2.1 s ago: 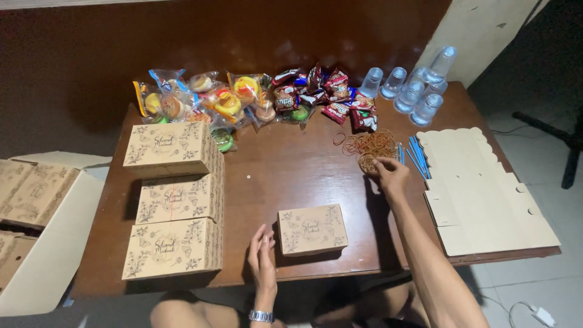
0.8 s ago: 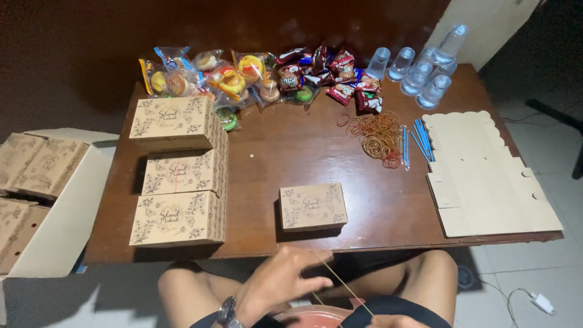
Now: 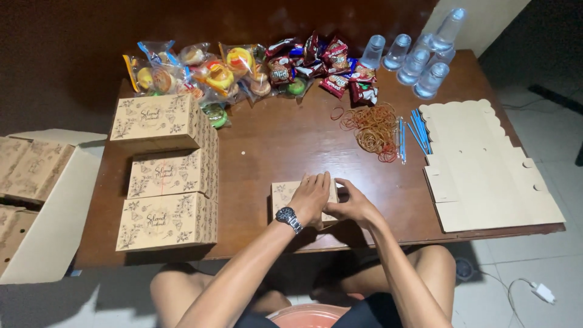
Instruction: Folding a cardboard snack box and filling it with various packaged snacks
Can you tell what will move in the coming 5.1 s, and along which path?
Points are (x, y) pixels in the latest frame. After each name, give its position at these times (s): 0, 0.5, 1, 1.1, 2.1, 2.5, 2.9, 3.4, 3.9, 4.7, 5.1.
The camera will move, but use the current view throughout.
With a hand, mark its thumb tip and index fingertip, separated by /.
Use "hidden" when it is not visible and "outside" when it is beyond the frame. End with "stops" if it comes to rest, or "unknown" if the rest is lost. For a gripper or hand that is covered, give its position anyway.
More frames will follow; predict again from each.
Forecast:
printed cardboard snack box: (303, 202) (304, 196) (303, 200) (303, 200) (312, 204) (308, 204) (306, 204) (308, 201) (309, 206) (309, 217) (308, 215)
thin rubber band: hidden hidden hidden hidden (310, 201) (313, 202) (311, 202) (308, 204) (306, 208) stops
left hand: (318, 229)/(327, 175) (317, 227)/(325, 169) (315, 234)/(330, 176) (315, 234)/(330, 174) (295, 170)/(298, 171) (318, 233)/(315, 237) (312, 233)/(311, 232) (296, 236)/(296, 241) (300, 227)/(299, 233) (309, 197)/(307, 193) (308, 194)/(301, 196)
right hand: (319, 208)/(336, 181) (312, 206)/(331, 171) (318, 207)/(325, 183) (319, 205)/(325, 182) (329, 206)/(330, 187) (329, 209)/(329, 191) (327, 209)/(327, 191) (331, 204)/(329, 191) (329, 208)/(329, 188) (325, 227)/(325, 189) (325, 227)/(327, 193)

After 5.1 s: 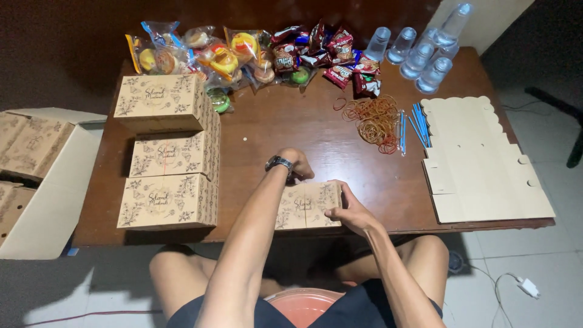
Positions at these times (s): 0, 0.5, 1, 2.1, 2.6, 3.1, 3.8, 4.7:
printed cardboard snack box: (308, 204) (306, 204) (304, 200) (238, 150) (150, 142) stops
thin rubber band: (304, 202) (306, 203) (304, 199) (239, 148) (150, 140) stops
left hand: (308, 184)/(301, 186) (304, 179)/(299, 181) (277, 209)/(269, 189) (190, 167)/(189, 142) (100, 154)/(104, 132) (111, 156)/(117, 137) (109, 149)/(116, 142) (80, 152)/(95, 148)
right hand: (324, 216)/(327, 183) (323, 207)/(334, 179) (333, 188)/(350, 173) (273, 164)/(279, 138) (180, 154)/(194, 124) (176, 159)/(193, 127) (160, 157)/(200, 126) (200, 151)/(218, 137)

